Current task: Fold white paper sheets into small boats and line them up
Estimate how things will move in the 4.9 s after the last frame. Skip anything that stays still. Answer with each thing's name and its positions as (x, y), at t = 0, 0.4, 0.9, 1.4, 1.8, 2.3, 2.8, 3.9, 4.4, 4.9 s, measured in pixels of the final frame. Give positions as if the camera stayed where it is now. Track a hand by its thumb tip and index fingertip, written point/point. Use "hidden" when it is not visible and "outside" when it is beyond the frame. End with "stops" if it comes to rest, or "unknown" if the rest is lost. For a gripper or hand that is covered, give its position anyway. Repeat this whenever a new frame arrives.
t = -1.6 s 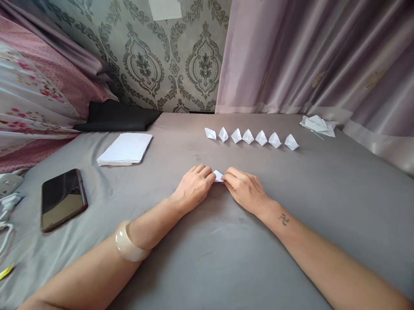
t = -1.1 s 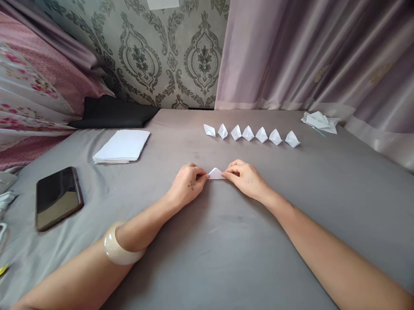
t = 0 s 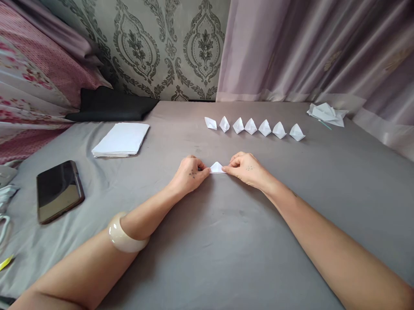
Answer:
left hand: (209, 169)/(206, 174) (208, 172)/(220, 175) (208, 175)/(219, 177) (208, 180)/(217, 177) (196, 186)/(200, 187) (205, 169)/(206, 172) (211, 173)/(209, 166) (215, 162)/(215, 166) (220, 168)/(218, 170) (214, 158)/(222, 168)
right hand: (224, 168)/(232, 175) (227, 166)/(233, 175) (226, 170)/(234, 176) (229, 173)/(218, 175) (222, 180)/(215, 174) (218, 170)/(218, 175) (219, 173)/(219, 169) (219, 167)/(221, 169) (222, 164)/(222, 166) (222, 169)/(216, 170)

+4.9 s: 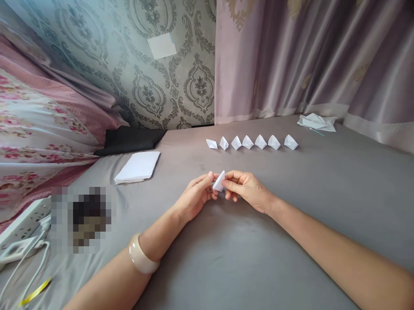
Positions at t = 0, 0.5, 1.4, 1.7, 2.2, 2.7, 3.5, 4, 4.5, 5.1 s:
white folded paper boat: (219, 182) (222, 186) (219, 184) (218, 188) (219, 185) (219, 182) (219, 185) (221, 191) stops
left hand: (215, 173)/(223, 181) (221, 186)/(220, 189) (220, 180)/(221, 180) (219, 179)/(220, 186) (219, 178)/(213, 187) (214, 176)/(217, 183) (220, 187)/(220, 186) (216, 192)/(221, 187) (209, 194)/(219, 197) (212, 192)/(219, 193)
right hand: (222, 181)/(219, 184) (224, 182)/(223, 186) (221, 183)/(226, 178) (219, 182)/(222, 195) (224, 179)/(224, 189) (223, 184)/(219, 187) (224, 184)/(221, 186) (228, 187)/(224, 188) (232, 193)/(223, 199) (223, 197)/(224, 199)

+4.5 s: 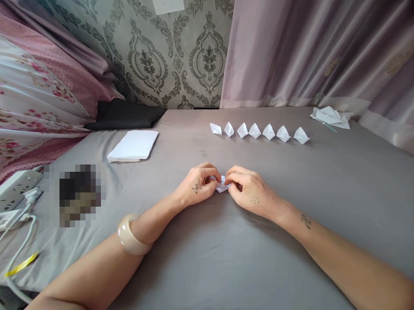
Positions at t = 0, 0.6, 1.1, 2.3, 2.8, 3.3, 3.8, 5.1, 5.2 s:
white folded paper boat: (223, 183) (222, 182) (219, 182) (223, 177) (224, 166) (222, 168) (222, 166) (222, 173) (222, 172)
left hand: (211, 182)/(222, 186) (214, 181)/(221, 182) (211, 182)/(217, 184) (220, 181)/(224, 184) (222, 174)/(225, 175) (226, 175)/(224, 159) (223, 169)/(220, 161) (217, 159)/(220, 174) (215, 155)/(219, 176)
right hand: (236, 183)/(226, 188) (225, 186)/(226, 189) (227, 182)/(229, 192) (230, 184)/(227, 186) (230, 173)/(228, 174) (231, 175)/(230, 179) (228, 173)/(231, 173) (229, 176)/(227, 171) (229, 175)/(228, 170)

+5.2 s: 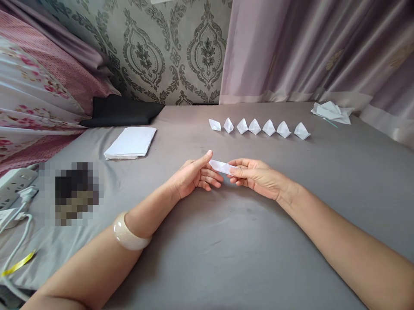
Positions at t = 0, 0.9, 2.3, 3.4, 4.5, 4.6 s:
white folded paper boat: (221, 168) (225, 164) (221, 172) (215, 160) (216, 172) (216, 172)
left hand: (214, 151)/(219, 172) (222, 164)/(221, 170) (222, 166)/(221, 174) (217, 157)/(216, 159) (215, 170)/(218, 168) (213, 172)/(218, 168)
right hand: (229, 171)/(228, 167) (229, 166)/(230, 173) (223, 175)/(220, 180) (216, 168)/(212, 170) (220, 172)/(218, 179) (219, 172)/(218, 179)

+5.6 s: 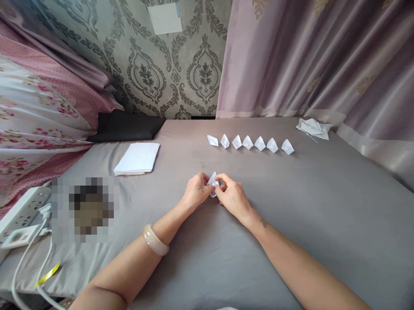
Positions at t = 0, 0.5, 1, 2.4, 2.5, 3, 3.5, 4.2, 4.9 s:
white folded paper boat: (213, 183) (214, 184) (214, 183) (210, 181) (210, 180) (204, 145) (202, 141) stops
left hand: (211, 187)/(210, 184) (210, 187)/(210, 184) (210, 187)/(211, 184) (208, 177)/(208, 178) (203, 171)/(203, 175) (192, 165)/(194, 169) (192, 164)/(196, 169) (126, 162)/(126, 157) (154, 170)/(145, 162)
right hand: (218, 186)/(214, 183) (222, 193)/(212, 187) (220, 193)/(212, 194) (214, 193)/(215, 197) (213, 192)/(214, 197) (204, 151)/(203, 153) (203, 155)/(204, 146) (217, 198)/(208, 195) (218, 197)/(208, 196)

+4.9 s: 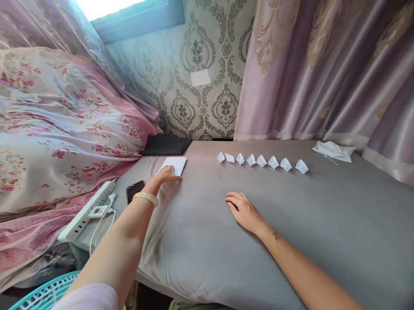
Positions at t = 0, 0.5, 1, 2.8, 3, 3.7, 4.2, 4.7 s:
left hand: (181, 178)/(175, 171) (180, 175)/(175, 170) (176, 173)/(172, 168) (176, 169)/(174, 166) (175, 169)/(173, 167) (173, 170)/(171, 167) (175, 173)/(173, 167) unknown

